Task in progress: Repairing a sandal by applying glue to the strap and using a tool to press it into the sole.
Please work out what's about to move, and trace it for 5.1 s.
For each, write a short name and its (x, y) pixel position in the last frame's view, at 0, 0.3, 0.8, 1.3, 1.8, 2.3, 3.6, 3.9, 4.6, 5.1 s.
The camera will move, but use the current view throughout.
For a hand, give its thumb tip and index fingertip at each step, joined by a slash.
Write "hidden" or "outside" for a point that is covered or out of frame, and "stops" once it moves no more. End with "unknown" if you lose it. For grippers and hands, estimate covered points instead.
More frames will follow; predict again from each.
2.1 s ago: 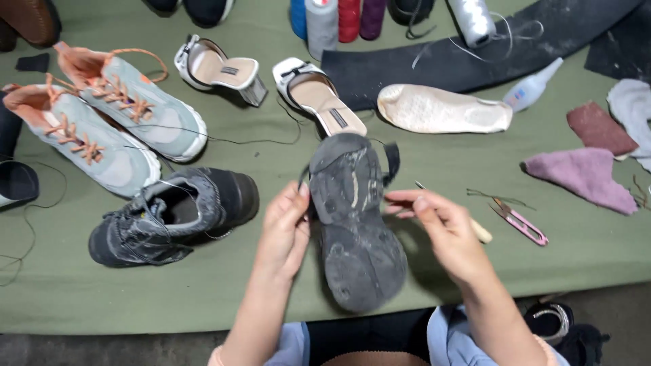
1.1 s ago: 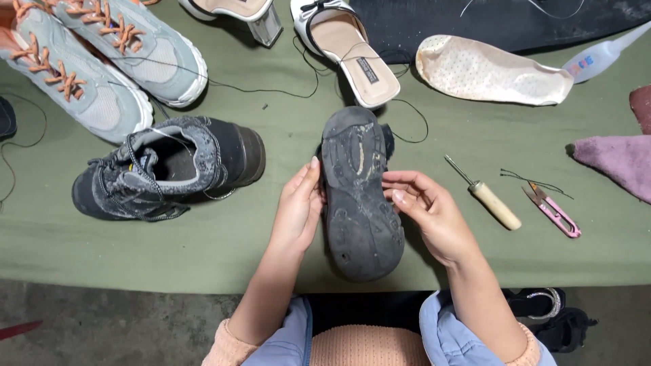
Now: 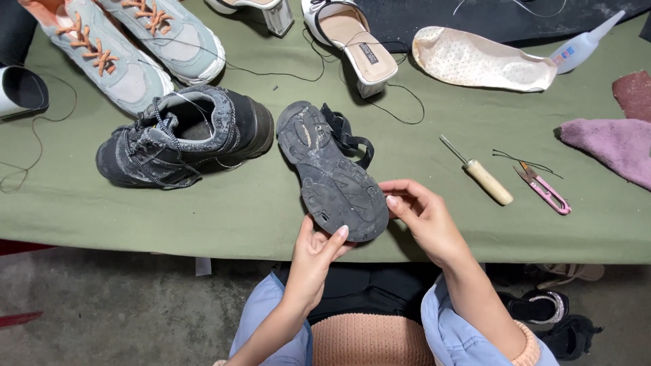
black strapped sandal: (332, 173) (337, 160) (359, 162) (353, 163) (362, 162) (348, 150) (358, 136) (357, 136) (375, 164) (366, 166)
wooden-handled awl: (479, 173) (479, 173) (479, 173) (479, 173) (479, 173) (479, 173) (479, 173) (479, 173) (487, 174) (426, 210)
left hand: (344, 229)/(334, 209) (338, 232)/(313, 194) (326, 215)/(323, 198) (331, 220)/(338, 208) (347, 219)/(357, 207) (324, 202)/(335, 193) (286, 151)/(294, 148) (286, 152)/(295, 150) (349, 217)/(351, 208) (397, 230)/(378, 218)
right hand: (389, 198)/(379, 189) (389, 206)/(382, 196) (414, 195)/(413, 180) (350, 199)/(352, 166) (372, 206)/(376, 179) (336, 187)/(337, 158) (324, 182)/(319, 161) (324, 183)/(318, 161) (494, 194)/(509, 186) (431, 230)/(411, 233)

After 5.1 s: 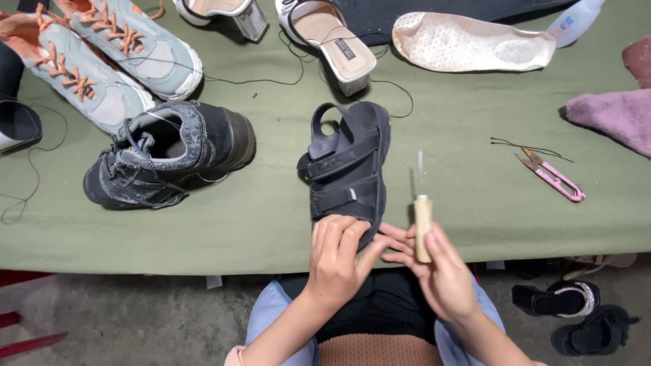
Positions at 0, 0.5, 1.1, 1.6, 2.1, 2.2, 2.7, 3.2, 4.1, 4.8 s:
black strapped sandal: (349, 171) (350, 166) (341, 159) (348, 148) (348, 146) (350, 144) (352, 146) (350, 162) (352, 165) (353, 167)
wooden-handled awl: (422, 211) (424, 202) (450, 194) (463, 179) (456, 170) (457, 167) (482, 162) (485, 201) (465, 191) (462, 190)
left hand: (388, 237)/(366, 225) (355, 207)/(366, 194) (371, 187)/(377, 177) (386, 167)/(390, 163) (391, 167)/(387, 163) (394, 166)/(388, 162) (390, 174)/(384, 153) (400, 178)/(372, 131) (387, 164)/(371, 138) (390, 172)/(373, 143)
right hand: (429, 232)/(408, 236) (420, 224)/(406, 227) (383, 207)/(423, 211) (403, 178)/(433, 193) (403, 185)/(435, 190) (405, 183)/(435, 187) (478, 176)/(456, 189) (492, 208)/(491, 189) (460, 192)/(468, 184) (448, 176)/(461, 184)

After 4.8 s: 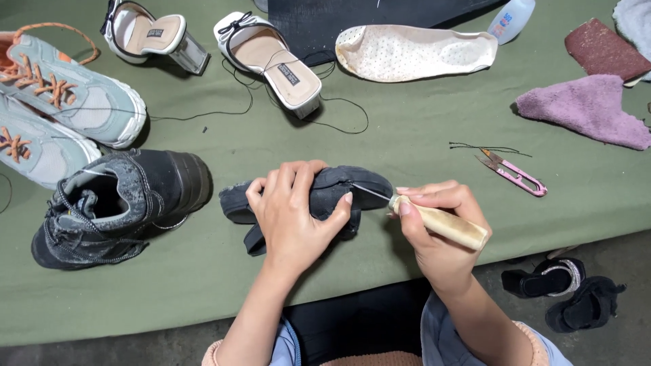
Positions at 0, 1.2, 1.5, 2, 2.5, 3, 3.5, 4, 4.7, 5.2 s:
black strapped sandal: (310, 199) (300, 200) (293, 207) (284, 226) (293, 233) (310, 233) (339, 225) (353, 227) (336, 218) (326, 216)
wooden-handled awl: (419, 213) (375, 198) (363, 222) (359, 247) (311, 326) (379, 256) (375, 251) (386, 285) (386, 283) (369, 268)
left hand: (348, 200)/(327, 172) (338, 198)/(334, 190) (313, 207)/(311, 206) (282, 227)/(286, 228) (258, 243)/(268, 235) (292, 293)/(257, 275) (302, 255)/(282, 213) (322, 269)/(303, 238) (321, 277)/(308, 270) (270, 259)/(291, 244)
right hand: (403, 200)/(419, 206) (363, 201)/(360, 177) (349, 214)/(346, 193) (335, 235)/(336, 212) (290, 280)/(305, 260) (343, 272)/(333, 264) (388, 263)/(383, 241) (392, 293)/(387, 276) (398, 281)/(377, 269) (377, 275)/(366, 255)

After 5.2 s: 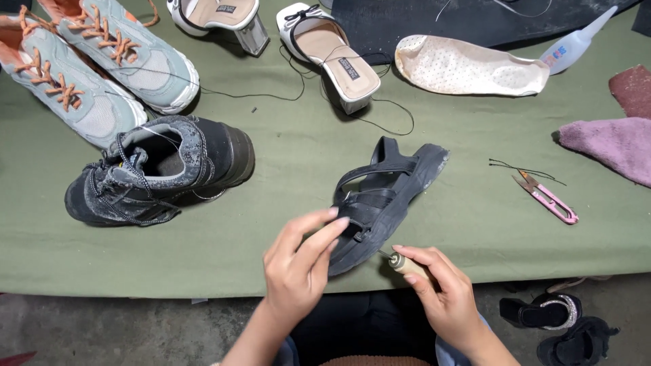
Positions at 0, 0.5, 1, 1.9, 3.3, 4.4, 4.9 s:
wooden-handled awl: (403, 264) (407, 268) (401, 264) (439, 263) (397, 263) (395, 262) (387, 273)
left hand: (323, 237)/(346, 225) (351, 222)/(367, 228) (361, 223)/(370, 220) (370, 226)/(376, 229) (353, 250)/(344, 220) (351, 222)/(357, 227) (354, 220)/(353, 224)
right hand: (411, 272)/(400, 252) (400, 283)/(395, 259) (406, 271)/(387, 263) (432, 275)/(423, 255) (393, 268)/(386, 255) (384, 268)/(383, 270) (387, 267)/(380, 277)

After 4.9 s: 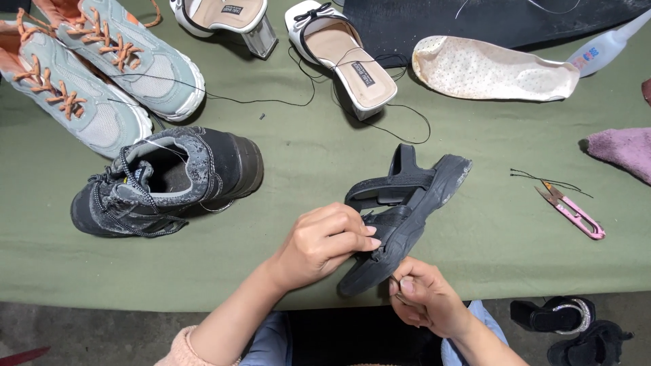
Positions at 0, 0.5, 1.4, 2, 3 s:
black strapped sandal: (403, 216) (405, 218) (421, 225) (428, 226) (433, 232)
wooden-handled awl: (402, 288) (408, 287) (432, 297) (428, 296) (416, 301)
left hand: (372, 240)/(370, 244) (362, 243)/(369, 245) (390, 277)/(375, 263) (390, 276)/(378, 264) (393, 279)/(394, 274)
right hand: (402, 282)/(395, 291) (404, 288)/(389, 283) (429, 301)/(414, 278) (432, 311)/(418, 282) (421, 322)/(409, 290)

